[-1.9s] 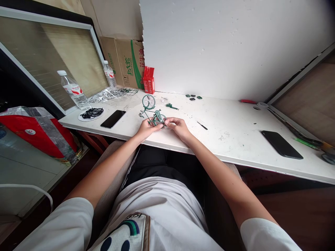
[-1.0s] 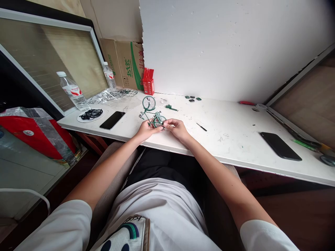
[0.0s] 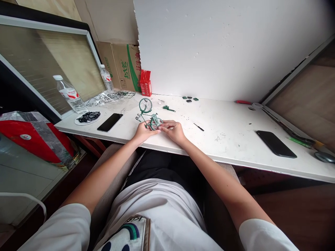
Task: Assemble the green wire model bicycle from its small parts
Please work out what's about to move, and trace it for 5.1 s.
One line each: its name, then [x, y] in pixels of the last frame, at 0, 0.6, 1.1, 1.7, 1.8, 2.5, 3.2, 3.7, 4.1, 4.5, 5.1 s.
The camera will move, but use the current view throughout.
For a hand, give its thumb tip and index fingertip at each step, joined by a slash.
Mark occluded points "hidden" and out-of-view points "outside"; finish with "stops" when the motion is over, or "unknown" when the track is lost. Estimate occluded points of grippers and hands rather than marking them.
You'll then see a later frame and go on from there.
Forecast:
right hand: [159, 127]/[159, 126] [160, 126]/[160, 126] [160, 125]/[160, 126] [159, 126]/[159, 126] [158, 126]/[159, 126] [160, 126]/[160, 125] [162, 126]/[160, 124] [175, 125]/[168, 121] [170, 126]/[168, 126] stops

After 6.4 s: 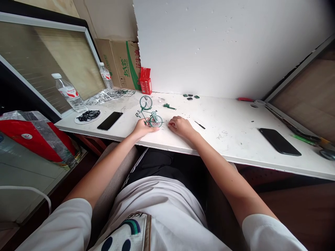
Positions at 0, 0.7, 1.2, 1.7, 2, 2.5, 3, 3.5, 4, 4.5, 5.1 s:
right hand: [169, 125]/[169, 126] [167, 119]/[167, 121] [162, 122]/[162, 124] stops

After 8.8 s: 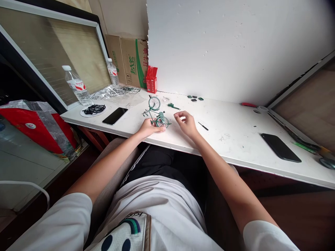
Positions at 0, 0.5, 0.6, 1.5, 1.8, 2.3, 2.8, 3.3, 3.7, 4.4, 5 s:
small black screwdriver: [204, 126] [204, 126] [204, 126] [171, 120] [171, 120] [171, 120] [171, 121] stops
right hand: [175, 114]/[175, 117] [204, 129]/[207, 129] [204, 129]/[207, 130] [173, 118]/[171, 119] [174, 117]/[172, 119] [173, 118]/[171, 120] [172, 119]/[170, 120] [172, 120]/[169, 121] [169, 121]/[168, 121] [170, 120]/[173, 125] [168, 123]/[170, 123]

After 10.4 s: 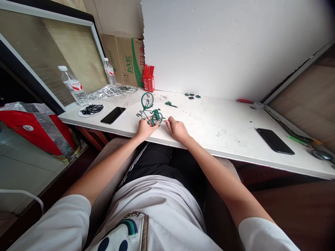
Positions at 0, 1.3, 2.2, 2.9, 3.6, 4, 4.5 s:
small black screwdriver: [167, 121] [167, 122] [177, 113] [179, 111] [171, 114] [167, 116] [167, 119]
left hand: [160, 124]/[159, 121] [161, 124]/[158, 121] [163, 124]/[159, 118] [161, 118]/[155, 115] [158, 119]/[157, 114] [157, 116]/[155, 114] [160, 117]/[157, 112]
right hand: [166, 121]/[167, 124] [164, 122]/[165, 123] [163, 121]/[174, 118] [164, 117]/[176, 117] [167, 124]/[171, 120] [161, 126]/[165, 121] [164, 125]/[165, 122]

